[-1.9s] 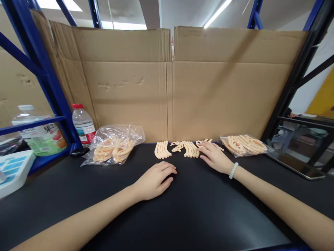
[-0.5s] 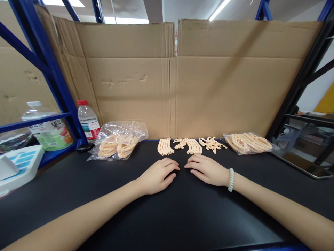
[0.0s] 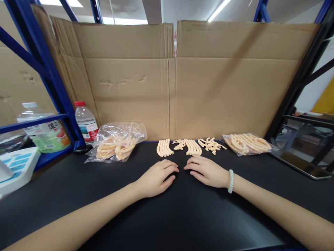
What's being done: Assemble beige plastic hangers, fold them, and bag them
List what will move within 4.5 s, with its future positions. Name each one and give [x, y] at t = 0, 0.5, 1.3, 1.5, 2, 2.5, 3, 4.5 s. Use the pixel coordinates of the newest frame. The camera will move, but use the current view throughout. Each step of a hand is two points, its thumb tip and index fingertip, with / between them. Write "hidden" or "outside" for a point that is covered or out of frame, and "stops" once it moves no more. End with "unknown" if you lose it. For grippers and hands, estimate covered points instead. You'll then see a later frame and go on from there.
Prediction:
beige plastic hanger hook: hidden hidden hidden hidden hidden hidden [177, 142] [182, 159]
left hand: [175, 177]/[181, 175] [174, 177]/[180, 174] [174, 178]/[180, 175] [174, 178]/[181, 175] [168, 172]/[173, 164] [163, 165]/[164, 156] [161, 165]/[163, 158] [172, 168]/[177, 171]
right hand: [192, 173]/[184, 171] [191, 172]/[183, 171] [191, 173]/[184, 172] [191, 173]/[184, 171] [191, 173]/[184, 172] [189, 155]/[183, 154] [182, 146]/[178, 144] [184, 156]/[181, 159]

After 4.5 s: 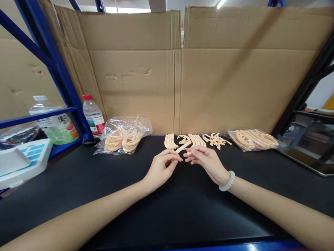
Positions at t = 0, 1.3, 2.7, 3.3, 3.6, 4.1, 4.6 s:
beige plastic hanger arm: [181, 149] [167, 156] [170, 157] [169, 154] [170, 153] [166, 151] [167, 151]
beige plastic hanger hook: [188, 151] [194, 154] [193, 149] [194, 149] [192, 147] [182, 144] [183, 144]
left hand: [178, 160]/[184, 163] [182, 162]/[176, 160] [185, 166]/[179, 164] [185, 162]/[176, 157] [187, 164]/[178, 156] [183, 159]/[176, 155] [184, 159]/[178, 155]
right hand: [191, 149]/[187, 152] [187, 160]/[187, 160] [184, 160]/[188, 163] [184, 159]/[187, 163] [184, 160]/[185, 160] [194, 147]/[190, 145] [194, 143]/[191, 146]

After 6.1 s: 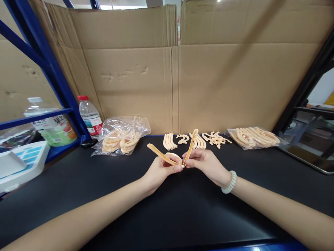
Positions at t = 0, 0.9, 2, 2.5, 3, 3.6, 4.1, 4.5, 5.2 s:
beige plastic hanger arm: [163, 157] [162, 155] [158, 156] [159, 153] [162, 153] [160, 148] [169, 156] [170, 160] [170, 161]
beige plastic hanger hook: [175, 156] [174, 153] [171, 151] [171, 151] [175, 147] [179, 141] [188, 144] [187, 149] [186, 147]
beige plastic hanger arm: [190, 148] [185, 152] [187, 146] [196, 147] [192, 146] [195, 155] [203, 158] stops
left hand: [185, 168]/[181, 165] [183, 168]/[177, 165] [182, 163]/[175, 161] [183, 163]/[178, 162] [185, 163]/[179, 160] [169, 150]/[168, 149] [167, 157]/[164, 156] [165, 161]/[162, 161] [166, 162]/[162, 161]
right hand: [184, 163]/[183, 157] [181, 168]/[184, 166] [179, 161]/[184, 162] [185, 164]/[185, 159] [181, 165]/[186, 164] [207, 156]/[206, 151] [215, 161]/[215, 159] [213, 161]/[214, 159] [212, 161]/[215, 160]

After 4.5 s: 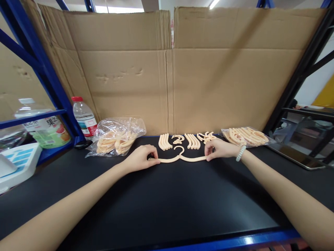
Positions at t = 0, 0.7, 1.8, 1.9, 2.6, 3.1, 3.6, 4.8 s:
left hand: [160, 161]/[157, 161] [161, 162]/[157, 161] [161, 159]/[157, 159] [161, 161]/[157, 161] [161, 161]/[158, 161] [154, 161]/[155, 160] [156, 161]/[155, 160] [148, 154]/[151, 152]

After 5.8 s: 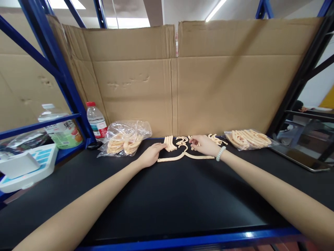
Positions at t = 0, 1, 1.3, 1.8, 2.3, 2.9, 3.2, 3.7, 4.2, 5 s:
beige plastic hanger arm: [165, 142] [158, 138] [165, 137] [177, 145] [168, 153] [169, 157] [170, 158] [171, 161] [171, 161] [170, 156]
beige plastic hanger hook: [191, 141] [189, 133] [189, 147] [191, 150] [192, 152] [191, 151] stops
left hand: [157, 151]/[168, 147] [159, 146]/[163, 148] [162, 144]/[166, 147] [173, 155]/[173, 144] [178, 158]/[174, 156] [180, 160]/[175, 160] [181, 162]/[179, 163] [183, 164]/[182, 164] [183, 165]/[182, 165] [180, 161]/[174, 155]
right hand: [193, 144]/[190, 144] [190, 133]/[190, 132] [190, 150]/[190, 145] [188, 155]/[190, 153] [189, 155]/[191, 155] [187, 156]/[186, 160] [186, 157]/[187, 160] [186, 158]/[190, 162] [186, 158]/[191, 162] [185, 160]/[187, 163]

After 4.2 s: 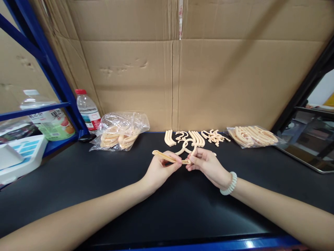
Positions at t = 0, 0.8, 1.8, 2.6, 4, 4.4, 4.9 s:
beige plastic hanger arm: [170, 159] [168, 153] [166, 151] stops
beige plastic hanger hook: [194, 147] [192, 145] [183, 145] [181, 146] [176, 156] [176, 155] [176, 150]
beige plastic hanger arm: hidden hidden [191, 136] [193, 135] [190, 148] stops
left hand: [183, 163]/[182, 163] [180, 159]/[173, 152] [185, 162]/[177, 160] [183, 161]/[177, 158] [185, 168]/[182, 166] [184, 170]/[181, 166] [184, 166]/[178, 163]
right hand: [186, 156]/[192, 160] [185, 158]/[187, 161] [194, 143]/[190, 144] [202, 137]/[197, 139] [185, 161]/[183, 158] [184, 164]/[183, 163] [182, 167]/[184, 165]

